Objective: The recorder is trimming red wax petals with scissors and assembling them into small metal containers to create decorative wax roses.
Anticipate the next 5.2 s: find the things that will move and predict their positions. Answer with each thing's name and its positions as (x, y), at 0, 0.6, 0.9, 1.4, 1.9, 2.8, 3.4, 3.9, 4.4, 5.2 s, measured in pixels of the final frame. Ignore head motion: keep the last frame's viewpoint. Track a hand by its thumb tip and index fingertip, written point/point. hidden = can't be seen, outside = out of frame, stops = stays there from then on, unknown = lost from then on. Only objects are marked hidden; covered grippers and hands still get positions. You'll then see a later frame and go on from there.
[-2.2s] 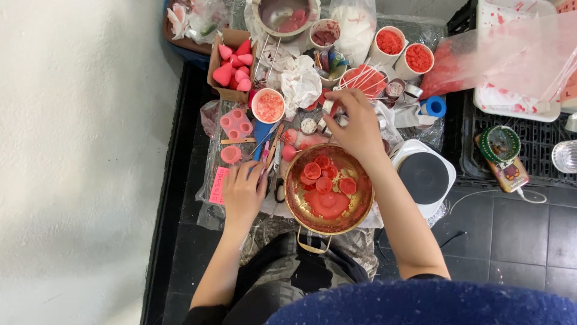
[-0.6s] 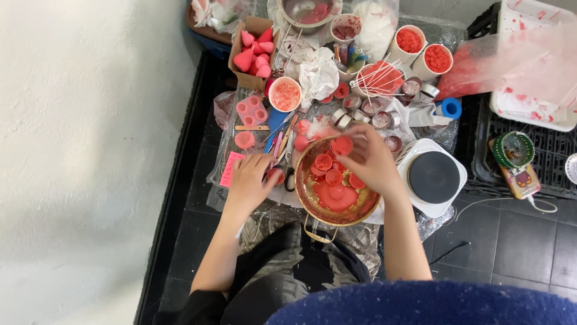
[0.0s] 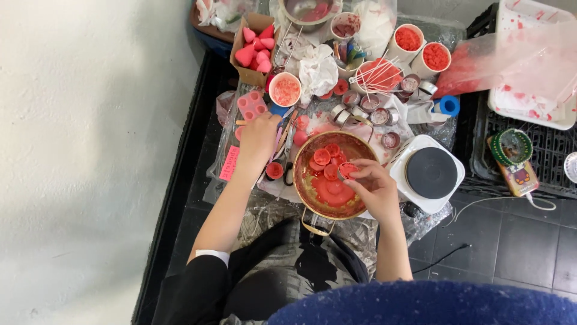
small metal tealight cup with red wax: (347, 171) (342, 170) (345, 170) (339, 171) (333, 166) (329, 165) (326, 159) (329, 162) (330, 161) (331, 166)
thin craft tool with pink handle: (278, 137) (278, 137) (281, 136) (347, 167) (380, 162) (368, 172) (381, 169) hidden hidden hidden
left hand: (277, 128)/(279, 123) (265, 144)/(266, 140) (277, 145)/(272, 139) (337, 183)/(331, 161) (332, 180)/(331, 156) (330, 176)/(326, 153) (316, 158)/(326, 151) (325, 170)/(331, 152) (330, 174)/(332, 149) (334, 172)/(335, 158)
right hand: (348, 182)/(354, 176) (345, 183)/(351, 174) (347, 183)/(355, 168) (348, 173)/(341, 165) (378, 161)/(360, 164) (347, 174)/(349, 169) (373, 167)/(358, 169) (354, 179)/(351, 167) (343, 179)/(342, 171) (346, 176)/(346, 169)

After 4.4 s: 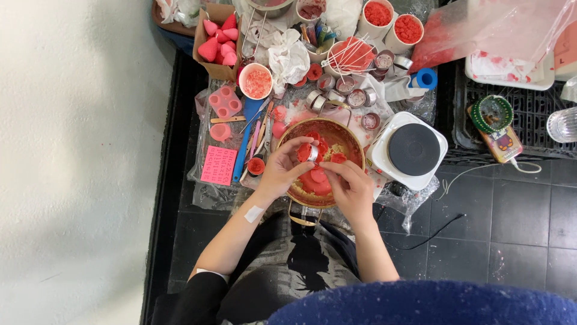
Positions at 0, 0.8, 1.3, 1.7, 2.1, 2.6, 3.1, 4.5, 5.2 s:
small metal tealight cup with red wax: (310, 153) (312, 159) (313, 155) (317, 160) (325, 162) (321, 162) (319, 157) (322, 159) (316, 157)
left hand: (312, 166)/(312, 140) (316, 163)/(316, 149) (316, 165)/(315, 144) (319, 169)/(323, 154) (316, 165)/(324, 151) (311, 159)/(322, 150) (313, 164)/(319, 140) (318, 171)/(324, 145) (308, 159)/(320, 142)
right hand: (325, 171)/(323, 163) (329, 166)/(328, 158) (340, 166)/(339, 155) (325, 169)/(330, 145) (319, 175)/(333, 155) (320, 177)/(327, 152) (337, 166)/(338, 159) (335, 163)/(335, 157) (332, 166)/(337, 164)

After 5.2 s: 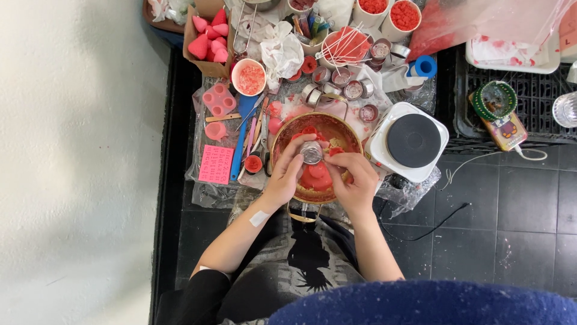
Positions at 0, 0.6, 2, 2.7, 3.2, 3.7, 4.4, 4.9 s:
small metal tealight cup with red wax: (311, 153) (308, 157) (303, 153) (301, 159) (303, 150) (308, 156) stops
left hand: (302, 155)/(315, 137) (303, 148)/(315, 148) (310, 159)/(308, 140) (318, 163)/(309, 152) (309, 160)/(310, 137) (315, 165)/(315, 144) (308, 160)/(307, 148) (309, 163)/(311, 147)
right hand: (327, 161)/(332, 159) (320, 160)/(319, 155) (321, 159)/(320, 155) stops

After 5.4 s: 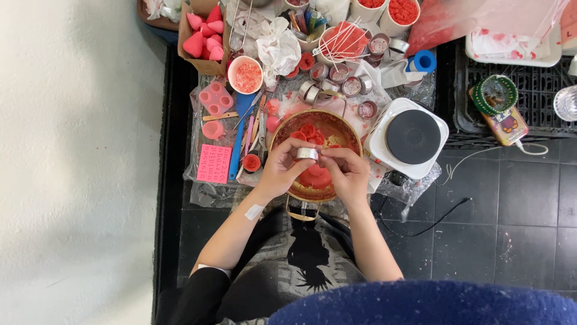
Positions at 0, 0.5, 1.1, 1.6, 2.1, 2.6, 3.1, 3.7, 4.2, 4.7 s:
small metal tealight cup with red wax: (307, 154) (310, 153) (310, 152) (312, 154) (307, 151) (309, 153) (298, 141) (293, 138) (296, 142) (305, 151)
left hand: (311, 162)/(312, 147) (315, 162)/(316, 146) (315, 161)/(316, 145) (314, 161)/(313, 147) (311, 159)/(307, 145) (313, 162)/(309, 148) (301, 151)/(297, 136) (289, 141)/(295, 120) (280, 138)/(298, 124) (293, 147)/(310, 133)

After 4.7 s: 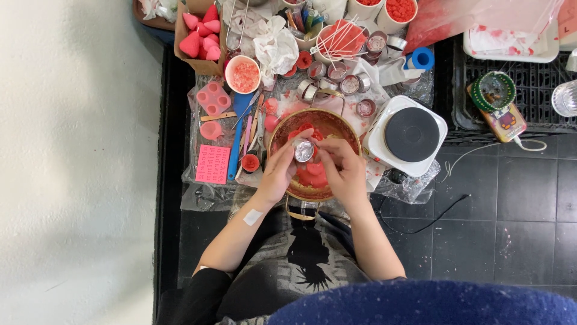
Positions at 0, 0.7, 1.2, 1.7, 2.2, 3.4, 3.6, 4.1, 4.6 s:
small metal tealight cup with red wax: (304, 151) (309, 159) (311, 163) (309, 159) (302, 160) (309, 152) (306, 152) (306, 157) (309, 151)
left hand: (292, 147)/(308, 133) (301, 158)/(315, 143) (301, 157)/(321, 148) (298, 154)/(317, 142) (289, 149)/(309, 150) (301, 157)/(306, 141) (308, 166)/(303, 139) (308, 173)/(307, 141) (309, 166)/(306, 139)
right hand: (322, 152)/(322, 143) (323, 156)/(323, 150) (333, 157)/(333, 150) (325, 161)/(325, 154) (321, 159)/(320, 153) (319, 161)/(319, 154) (323, 164)/(321, 157) (326, 158)/(325, 152) (333, 162)/(329, 156)

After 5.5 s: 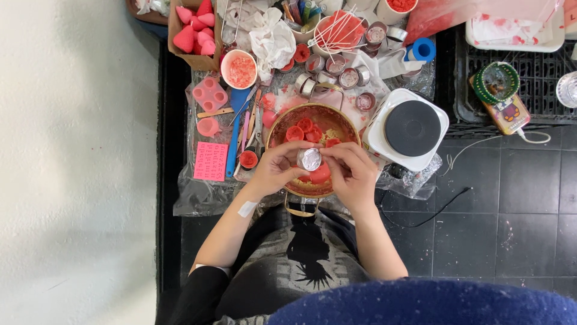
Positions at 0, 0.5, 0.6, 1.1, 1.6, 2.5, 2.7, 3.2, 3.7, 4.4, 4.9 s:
small metal tealight cup with red wax: (310, 160) (313, 158) (312, 160) (308, 157) (301, 151) (299, 150) (300, 150) stops
left hand: (307, 174)/(312, 145) (309, 175)/(316, 141) (310, 176)/(316, 142) (309, 171)/(311, 139) (300, 165)/(307, 134) (298, 167)/(306, 136) (299, 165)/(307, 136) (303, 163)/(309, 140) (306, 161)/(308, 143) (310, 165)/(311, 141) (299, 158)/(310, 139)
right hand: (327, 156)/(325, 149) (325, 159)/(325, 147) (317, 163)/(323, 148) (321, 154)/(324, 149) (321, 153)/(319, 141) (310, 163)/(323, 161) (327, 154)/(317, 136) (316, 160)/(316, 155) (317, 162)/(316, 158) (326, 151)/(325, 144) (318, 160)/(324, 145)

